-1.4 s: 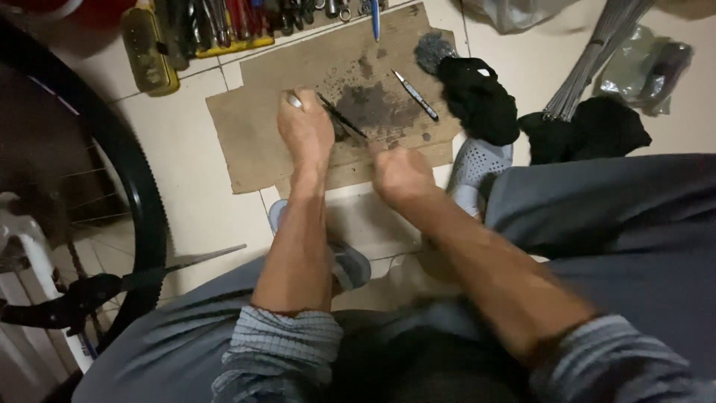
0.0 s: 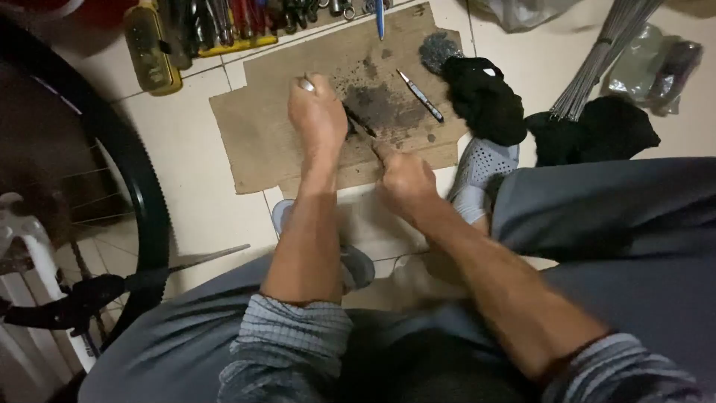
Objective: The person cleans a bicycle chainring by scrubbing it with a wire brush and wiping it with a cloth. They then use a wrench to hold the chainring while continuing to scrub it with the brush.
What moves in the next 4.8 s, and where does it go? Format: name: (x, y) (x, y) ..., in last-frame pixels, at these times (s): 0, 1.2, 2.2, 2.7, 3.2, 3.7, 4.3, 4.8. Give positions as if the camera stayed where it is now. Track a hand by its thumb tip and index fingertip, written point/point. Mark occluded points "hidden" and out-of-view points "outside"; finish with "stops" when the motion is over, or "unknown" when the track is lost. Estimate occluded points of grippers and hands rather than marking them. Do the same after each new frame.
black chainring with silver crank arm: (349, 116) (338, 117) (358, 135) (361, 132) (358, 146) stops
slim brown-handled wire brush: (375, 144) (371, 146) (380, 174) (389, 182) (395, 194) (394, 201) hidden hidden
left hand: (308, 75)/(325, 91) (304, 89)/(318, 103) (345, 128)/(349, 140) (359, 141)/(350, 154) (368, 164)/(360, 162) (365, 158)/(358, 165) (385, 163)/(373, 166) (380, 161)/(371, 174)
right hand: (383, 178)/(381, 161) (386, 169)/(380, 161) (375, 181)/(374, 165) (381, 184)/(379, 171) (395, 198)/(386, 187) (390, 203)/(380, 190) (384, 222)/(392, 198) (382, 215)/(388, 198)

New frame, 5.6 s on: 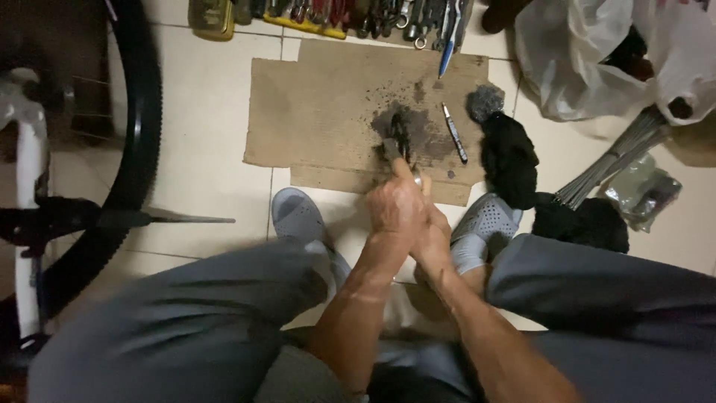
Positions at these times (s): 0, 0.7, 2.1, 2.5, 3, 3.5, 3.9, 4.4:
black chainring with silver crank arm: (397, 142) (392, 142) (400, 146) (392, 150) (396, 149) (396, 144) (394, 136) (377, 118)
slim brown-handled wire brush: hidden hidden hidden hidden hidden hidden (415, 199) (405, 167)
left hand: (417, 178)/(405, 174) (411, 170)/(397, 176) (432, 185)/(416, 180) (421, 186)/(410, 184) (417, 187)/(403, 181) (413, 184)/(403, 172) (434, 172)/(408, 154) (367, 108)/(351, 112)
right hand: (396, 213)/(401, 206) (384, 232)/(401, 207) (383, 217)/(394, 205) (393, 218)/(401, 207) (404, 205)/(406, 199) (385, 222)/(401, 201) (409, 203)/(403, 189) (410, 189)/(408, 170)

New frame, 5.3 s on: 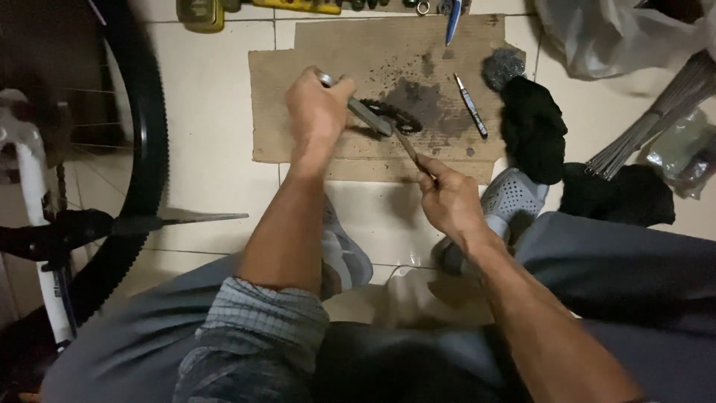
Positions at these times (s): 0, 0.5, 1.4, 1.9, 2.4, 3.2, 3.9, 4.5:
black chainring with silver crank arm: (371, 115) (372, 115) (374, 118) (372, 119) (375, 121) (368, 123) (365, 125) (370, 130)
slim brown-handled wire brush: (411, 151) (412, 148) (403, 131) (415, 139) (417, 140) (401, 142) (408, 157) (404, 167)
left hand: (348, 83)/(337, 90) (346, 83)/(337, 87) (348, 92)/(336, 94) (348, 87)/(337, 88) (346, 90)/(338, 89) (343, 96)/(333, 97) (331, 87)/(325, 94) (344, 80)/(338, 78)
right hand: (427, 180)/(421, 159) (429, 173)/(419, 157) (426, 155)/(415, 149) (438, 165)/(435, 162) (440, 170)/(439, 170) (425, 177)/(424, 183) (421, 171)/(414, 161) (413, 183)/(406, 171)

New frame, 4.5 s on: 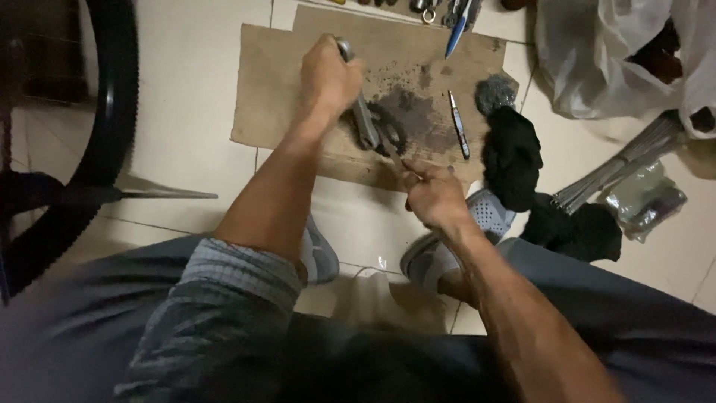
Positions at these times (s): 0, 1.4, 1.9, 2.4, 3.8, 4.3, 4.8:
black chainring with silver crank arm: (369, 121) (366, 126) (366, 133) (362, 124) (352, 132) (354, 134) (359, 142)
slim brown-handled wire brush: (399, 163) (403, 166) (392, 159) (402, 172) (377, 161) (378, 172) (368, 159)
left hand: (351, 64)/(345, 61) (350, 70)/(343, 66) (353, 79)/(344, 65) (329, 61)/(322, 57) (309, 44)/(323, 62) (303, 47)/(317, 50) (323, 53)/(339, 59)
right hand: (407, 180)/(399, 168) (410, 182)/(401, 164) (410, 182)/(398, 164) (417, 196)/(409, 172) (398, 190)/(390, 166) (393, 198)/(391, 176) (388, 183)/(379, 166)

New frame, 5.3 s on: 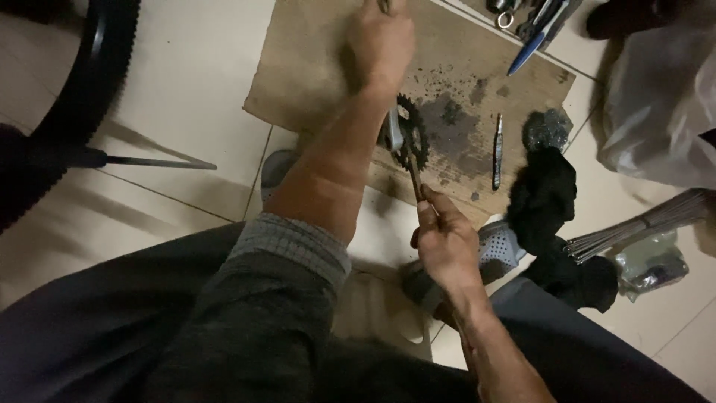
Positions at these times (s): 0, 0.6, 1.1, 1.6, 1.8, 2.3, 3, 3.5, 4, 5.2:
slim brown-handled wire brush: (415, 177) (419, 169) (416, 167) (418, 164) (420, 165) (414, 154) (420, 168) (412, 161) (421, 176) (434, 175)
left hand: (397, 7)/(400, 21) (380, 16)/(380, 28) (395, 11)/(401, 23) (391, 15)/(401, 15) (397, 2)/(407, 10) (397, 8)/(410, 18) (405, 8)/(413, 16) (406, 8)/(414, 15) outside/(408, 14) (431, 9)/(420, 25)
right hand: (423, 207)/(419, 190) (436, 202)/(430, 185) (428, 206)/(427, 181) (429, 205)/(426, 181) (434, 206)/(433, 190) (427, 196)/(421, 172) (432, 208)/(430, 183) (424, 193)/(423, 171) (435, 205)/(429, 186) (451, 222)/(444, 191)

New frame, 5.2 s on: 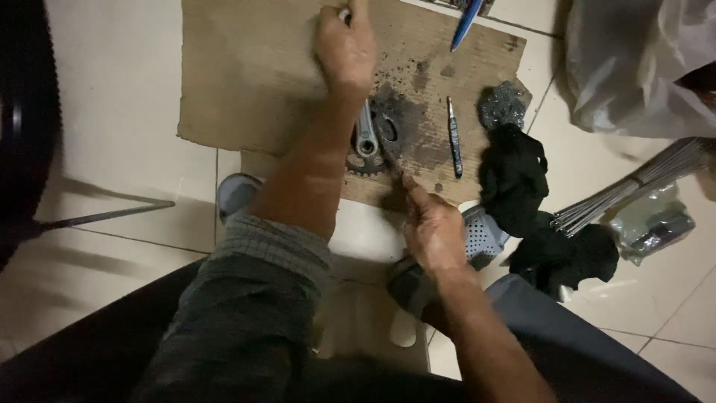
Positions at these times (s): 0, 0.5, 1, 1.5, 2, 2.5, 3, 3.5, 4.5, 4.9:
black chainring with silver crank arm: (368, 127) (376, 124) (388, 125) (387, 125) (386, 126) (377, 129) (381, 129) stops
slim brown-handled wire brush: (396, 167) (414, 184) (409, 164) (412, 175) (411, 172) (397, 158) (405, 168) (415, 155) (410, 163) (410, 159)
left hand: outside/(357, 16) outside/(350, 22) (363, 17)/(367, 19) (368, 18)/(369, 9) (368, 17)/(371, 8) (361, 23)/(364, 20) (366, 23)/(367, 24) (378, 21)/(380, 20) (393, 32)/(391, 29) (396, 31)/(393, 25)
right hand: (421, 212)/(409, 182) (419, 212)/(418, 181) (433, 208)/(421, 177) (423, 200)/(418, 183) (423, 194)/(419, 173) (425, 192)/(414, 169) (432, 198)/(417, 170) (442, 201)/(429, 164) (435, 196)/(421, 168) (435, 199)/(419, 165)

